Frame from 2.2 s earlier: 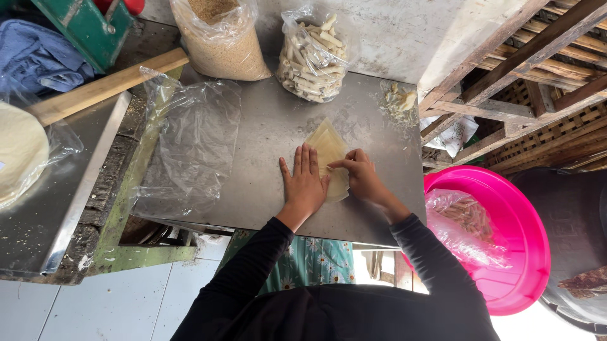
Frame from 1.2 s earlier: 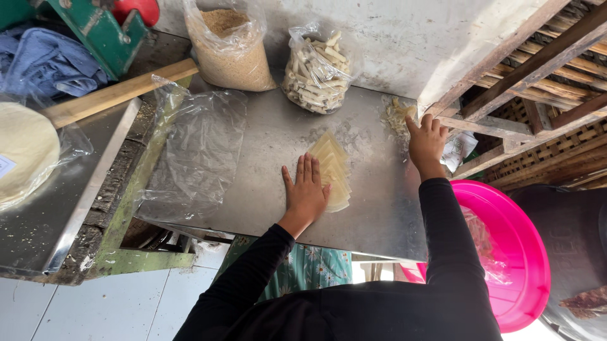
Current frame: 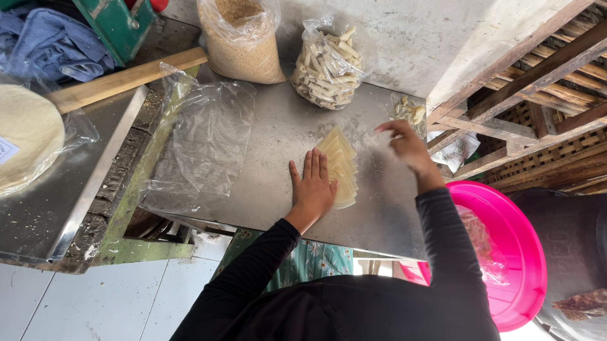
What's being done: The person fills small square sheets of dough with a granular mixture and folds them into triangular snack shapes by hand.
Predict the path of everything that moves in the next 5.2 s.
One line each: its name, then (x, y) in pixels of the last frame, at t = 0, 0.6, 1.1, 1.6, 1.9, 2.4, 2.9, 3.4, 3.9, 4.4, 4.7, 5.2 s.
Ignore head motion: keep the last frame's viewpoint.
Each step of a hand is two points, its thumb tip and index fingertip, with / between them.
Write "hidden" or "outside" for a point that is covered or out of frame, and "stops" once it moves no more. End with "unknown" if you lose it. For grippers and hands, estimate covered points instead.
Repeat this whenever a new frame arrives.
right hand: (395, 150)/(379, 136) (364, 160)/(345, 147) (361, 180)/(336, 174) (361, 149)/(330, 146) (362, 130)/(328, 126) (418, 128)/(402, 113) (422, 131)/(410, 117) (360, 150)/(332, 139) (352, 142)/(331, 133) (367, 176)/(343, 154) (360, 189)/(347, 170) (377, 203)/(362, 192)

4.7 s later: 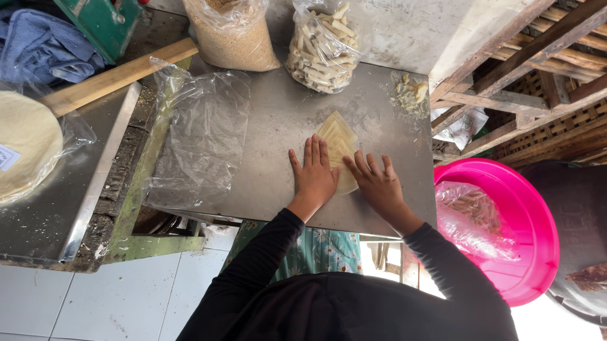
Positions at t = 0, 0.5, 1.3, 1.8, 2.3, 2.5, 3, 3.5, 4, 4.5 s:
clear plastic spoon: hidden hidden hidden hidden outside outside outside (337, 72) (356, 180) (352, 184)
left hand: (338, 169)/(320, 140) (339, 166)/(320, 139) (322, 173)/(304, 144) (319, 184)/(309, 161) (318, 182)/(308, 160) (318, 182)/(309, 159) (317, 182)/(309, 160) (313, 183)/(309, 161) stops
right hand: (362, 175)/(347, 156) (379, 188)/(364, 178) (360, 136)/(357, 121) (232, 2)/outside outside outside outside (357, 77)/(355, 72) (375, 182)/(374, 177) (370, 188)/(367, 185)

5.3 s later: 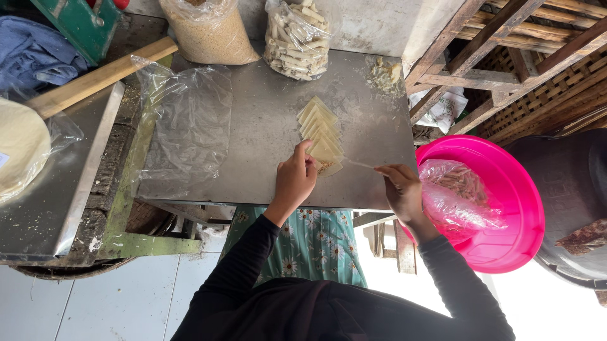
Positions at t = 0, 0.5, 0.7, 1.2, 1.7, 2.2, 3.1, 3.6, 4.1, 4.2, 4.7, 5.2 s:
clear plastic spoon: (357, 164) (264, 13) outside hidden hidden hidden hidden hidden hidden hidden hidden hidden
small pale dough sheet: (327, 159) (327, 159) (327, 159) (327, 159) (329, 158) (322, 153) stops
left hand: (313, 164)/(310, 144) (314, 165)/(312, 145) (312, 162)/(310, 143) (317, 166)/(316, 145) (319, 165)/(316, 142) (318, 163)/(315, 142) (321, 169)/(319, 149) (319, 158)/(319, 141) (321, 157)/(315, 142) (321, 157)/(315, 139) (321, 153)/(315, 138) (317, 148)/(315, 136)
right hand: (383, 172)/(379, 168) (290, 23)/(298, 26) outside (357, 156)/(357, 152) (346, 164)/(346, 160) (328, 166)/(326, 159) (326, 164)/(325, 161) (323, 158)/(330, 153) (326, 158)/(331, 156) (326, 159)/(331, 155) (328, 154)/(331, 151) (328, 150)/(331, 147)

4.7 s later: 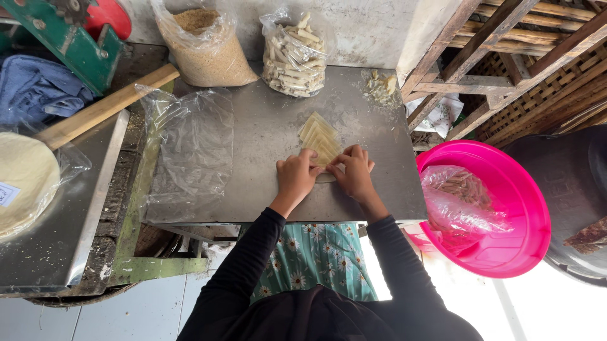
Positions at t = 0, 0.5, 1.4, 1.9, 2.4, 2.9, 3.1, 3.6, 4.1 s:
clear plastic spoon: hidden hidden hidden hidden hidden hidden (200, 19) (209, 20) (240, 8)
small pale dough sheet: (323, 164) (322, 163) (323, 163) (321, 159) (334, 40) hidden hidden hidden hidden
left hand: (322, 167)/(315, 154) (318, 163)/(315, 151) (319, 164)/(320, 154) (317, 164)/(315, 152) (312, 177)/(293, 155) (315, 182)/(296, 156) (309, 177)/(298, 156) (305, 177)/(296, 158) (301, 179)/(295, 160)
right hand: (329, 168)/(332, 165) (329, 164)/(332, 161) (328, 164)/(328, 160) (327, 158)/(327, 155) (337, 42)/(343, 39) (209, 26)/(208, 18) (211, 12)/(209, 9) (224, 15)/(224, 12) (265, 9)/(264, 7)

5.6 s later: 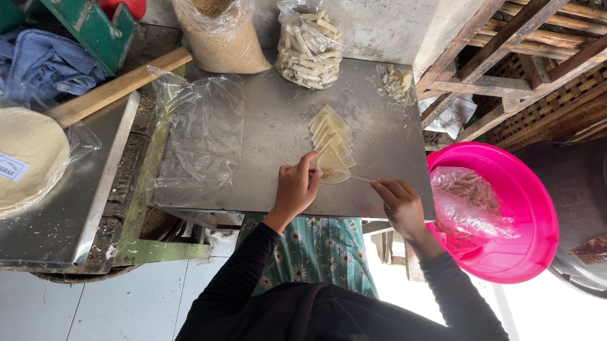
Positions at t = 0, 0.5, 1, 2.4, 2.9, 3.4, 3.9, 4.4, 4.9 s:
clear plastic spoon: (355, 177) (285, 35) hidden hidden hidden hidden hidden hidden hidden
left hand: (318, 173)/(318, 155) (318, 174)/(319, 157) (316, 173)/(317, 156) (323, 183)/(328, 156) (322, 177)/(329, 155) (322, 169)/(328, 151) (325, 168)/(326, 160) (326, 171)/(329, 162) (326, 169)/(327, 154)
right hand: (387, 191)/(374, 183) (310, 41)/(314, 42) (321, 83)/(322, 73) (342, 170)/(351, 166) (333, 177)/(332, 170) (332, 168)/(334, 167) (334, 169)/(336, 166) (333, 172)/(335, 166) (336, 167)/(336, 164)

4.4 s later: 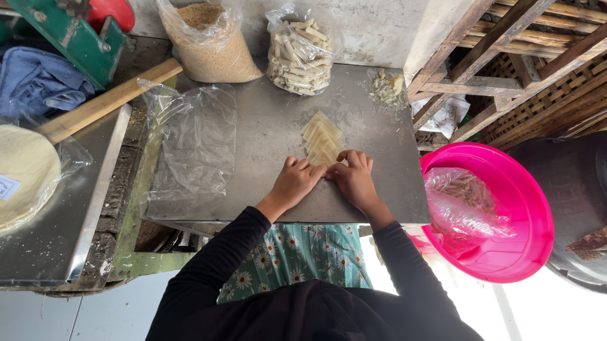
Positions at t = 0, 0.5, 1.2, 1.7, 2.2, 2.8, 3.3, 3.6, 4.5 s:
clear plastic spoon: hidden hidden hidden hidden hidden hidden (205, 6) (212, 21) (326, 69)
small pale dough sheet: (325, 164) (324, 166) (324, 158) (322, 145) (339, 85) hidden hidden hidden hidden
left hand: (321, 176)/(324, 167) (321, 174)/(322, 159) (321, 160)/(318, 147) (319, 141)/(312, 118) (318, 151)/(309, 128) (319, 161)/(312, 135) (316, 166)/(308, 142) (317, 166)/(309, 142) (310, 171)/(299, 150)
right hand: (329, 177)/(330, 171) (331, 172)/(332, 169) (330, 161)/(335, 155) (322, 150)/(325, 139) (351, 90)/(346, 85) (226, 15)/(231, 9) (218, 2)/(215, 2) (226, 17)/(225, 15) (349, 72)/(345, 69)

